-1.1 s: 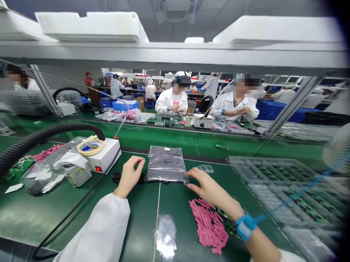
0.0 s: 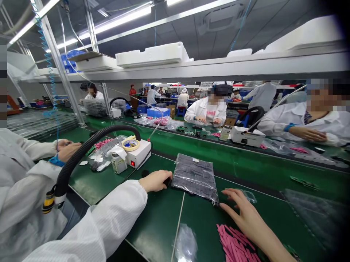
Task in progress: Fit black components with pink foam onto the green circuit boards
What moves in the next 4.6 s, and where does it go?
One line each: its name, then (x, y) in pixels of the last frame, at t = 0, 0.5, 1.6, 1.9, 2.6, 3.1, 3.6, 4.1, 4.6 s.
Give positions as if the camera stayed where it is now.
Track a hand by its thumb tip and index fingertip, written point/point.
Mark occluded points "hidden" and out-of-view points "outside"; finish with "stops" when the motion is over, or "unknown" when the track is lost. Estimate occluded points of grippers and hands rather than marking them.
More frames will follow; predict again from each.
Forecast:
left hand: (171, 187)/(171, 181) (163, 185)/(167, 178) (196, 199)/(201, 189) (199, 199)/(202, 189) (213, 209)/(212, 193) (212, 210)/(215, 194) (210, 214)/(213, 199) (219, 220)/(219, 202) (218, 226)/(220, 205)
right hand: (222, 201)/(219, 193) (220, 203)/(217, 191) (217, 195)/(216, 201) (218, 197)/(216, 202) (217, 197)/(214, 199) (203, 181)/(204, 173) (196, 178)/(196, 166) (190, 182)/(189, 166) unknown

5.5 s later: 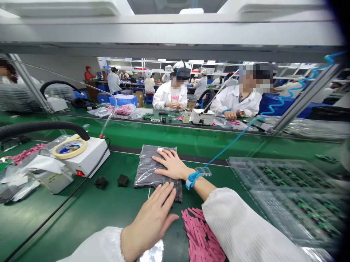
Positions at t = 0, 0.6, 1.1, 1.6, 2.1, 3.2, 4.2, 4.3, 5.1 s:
row of black components: (173, 194) (166, 192) (165, 194) (162, 195) (157, 191) (161, 193) (165, 196) (165, 196) (160, 196)
left hand: (175, 214)/(176, 191) (160, 199)/(161, 183) (157, 201)/(160, 187) (158, 203)/(160, 185) (158, 209)/(159, 190) (161, 198)/(160, 187) (163, 203)/(168, 196) (163, 204)/(169, 195) (148, 203)/(149, 184)
right hand: (154, 172)/(152, 157) (154, 171)/(152, 157) (154, 171)/(152, 157) (133, 172)/(133, 157) (133, 170)/(133, 159) (163, 179)/(164, 180) (167, 177)/(166, 178) (170, 178)/(169, 179) (171, 211)/(167, 190)

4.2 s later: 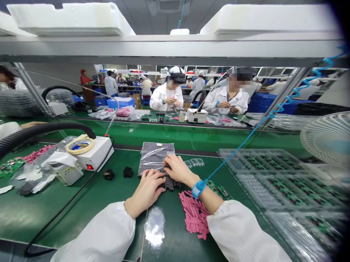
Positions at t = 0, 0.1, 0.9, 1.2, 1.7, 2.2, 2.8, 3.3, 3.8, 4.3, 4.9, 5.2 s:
row of black components: (165, 183) (166, 183) (161, 183) (161, 183) (161, 183) (161, 184) (158, 184) (160, 184) (161, 185) (161, 185) (157, 185) (157, 185)
left hand: (164, 189)/(168, 183) (164, 189)/(169, 181) (151, 189)/(152, 174) (148, 187)/(152, 177) (147, 191)/(151, 180) (144, 190)/(148, 180) (141, 188)/(143, 182) (145, 172)/(146, 175) (146, 174)/(147, 175) (147, 171)/(149, 172) (107, 177)/(108, 178) (130, 165)/(130, 164)
right hand: (166, 167)/(166, 168) (169, 168)/(169, 168) (171, 194)/(167, 178) (171, 192)/(166, 180) (168, 193)/(164, 178) (168, 191)/(164, 180) (167, 192)/(165, 179) (168, 194)/(167, 177) (170, 192)/(170, 176) (173, 189)/(171, 174) (177, 175)/(175, 172) (177, 174)/(175, 172)

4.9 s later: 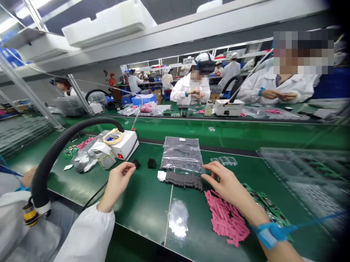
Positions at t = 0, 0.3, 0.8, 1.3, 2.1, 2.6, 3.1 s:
small dark glass panel: hidden hidden (152, 159) (182, 204) (179, 213) (179, 214) (178, 218)
left hand: (134, 167)/(134, 168) (153, 158)/(153, 158) (154, 156)/(153, 158) (180, 205)/(181, 199) (180, 218)/(181, 207) (179, 219)/(181, 208) (172, 214)/(164, 198)
right hand: (202, 173)/(200, 169) (202, 172)/(200, 170) (203, 170)/(203, 174) (187, 204)/(188, 215) (183, 217)/(181, 227) (185, 217)/(183, 227) (183, 220)/(177, 221)

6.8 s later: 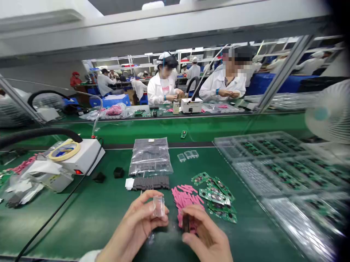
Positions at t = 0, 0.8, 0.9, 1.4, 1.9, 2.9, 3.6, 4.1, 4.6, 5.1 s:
small dark glass panel: (186, 223) (167, 231) (166, 229) (166, 225) (163, 220) (153, 219) (147, 216) (146, 215) (140, 223) (117, 230)
clear plastic cover: (159, 207) (165, 231) (166, 227) (166, 222) (163, 218) (153, 218) (147, 216) (146, 215) (140, 222) (117, 229)
pink foam strip: hidden hidden hidden (183, 188) (169, 209) (153, 209) (146, 207) (145, 206) (139, 213) (117, 220)
black component with white face: hidden hidden hidden hidden hidden (172, 183) (161, 210) (153, 213) (147, 220) (131, 225)
left hand: (155, 202)/(160, 196) (165, 230)/(169, 218) (163, 225)/(168, 214) (163, 219)/(168, 210) (161, 215)/(167, 208) (149, 216)/(157, 208) (144, 212)/(151, 206) (145, 214)/(148, 206) (140, 221)/(144, 214) (116, 229)/(125, 224)
right hand: (182, 232)/(183, 215) (164, 246)/(162, 215) (177, 230)/(173, 210) (187, 184)/(187, 193) (174, 205)/(178, 216) (170, 188)/(165, 176) (165, 218)/(157, 210) (155, 220)/(153, 228) (150, 214)/(147, 222) (150, 225)/(146, 218)

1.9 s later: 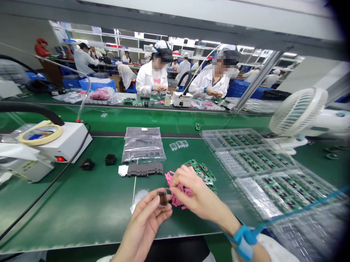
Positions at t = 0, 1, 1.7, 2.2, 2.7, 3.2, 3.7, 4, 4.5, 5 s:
small dark glass panel: (162, 199) (154, 198) (149, 196) (145, 196) (139, 203) (117, 212) (151, 205) (164, 211) (162, 212) hidden
clear plastic cover: (162, 197) (154, 197) (149, 196) (145, 196) (139, 203) (117, 211) (151, 204) (164, 210) (161, 212) hidden
pink foam strip: (167, 189) (153, 190) (147, 189) (144, 189) (137, 196) (116, 203) (149, 197) (163, 202) hidden hidden
black component with white face: hidden (166, 168) (161, 190) (153, 193) (147, 200) (131, 206) (165, 200) (171, 205) (165, 210) (169, 209)
left hand: (161, 195)/(164, 189) (152, 195)/(155, 189) (146, 192)/(151, 187) (143, 196)/(147, 188) (138, 202)/(143, 196) (116, 211)/(125, 205) (146, 203)/(163, 198) (162, 207)/(165, 202) (164, 210)/(165, 201) (167, 208)/(167, 197)
right hand: (172, 185)/(176, 194) (164, 173)/(160, 162) (164, 197)/(157, 190) (155, 199)/(154, 206) (152, 194)/(148, 201) (150, 204)/(145, 199) (171, 205)/(167, 192) (175, 211)/(166, 201) (179, 223)/(164, 215) (175, 220)/(167, 210)

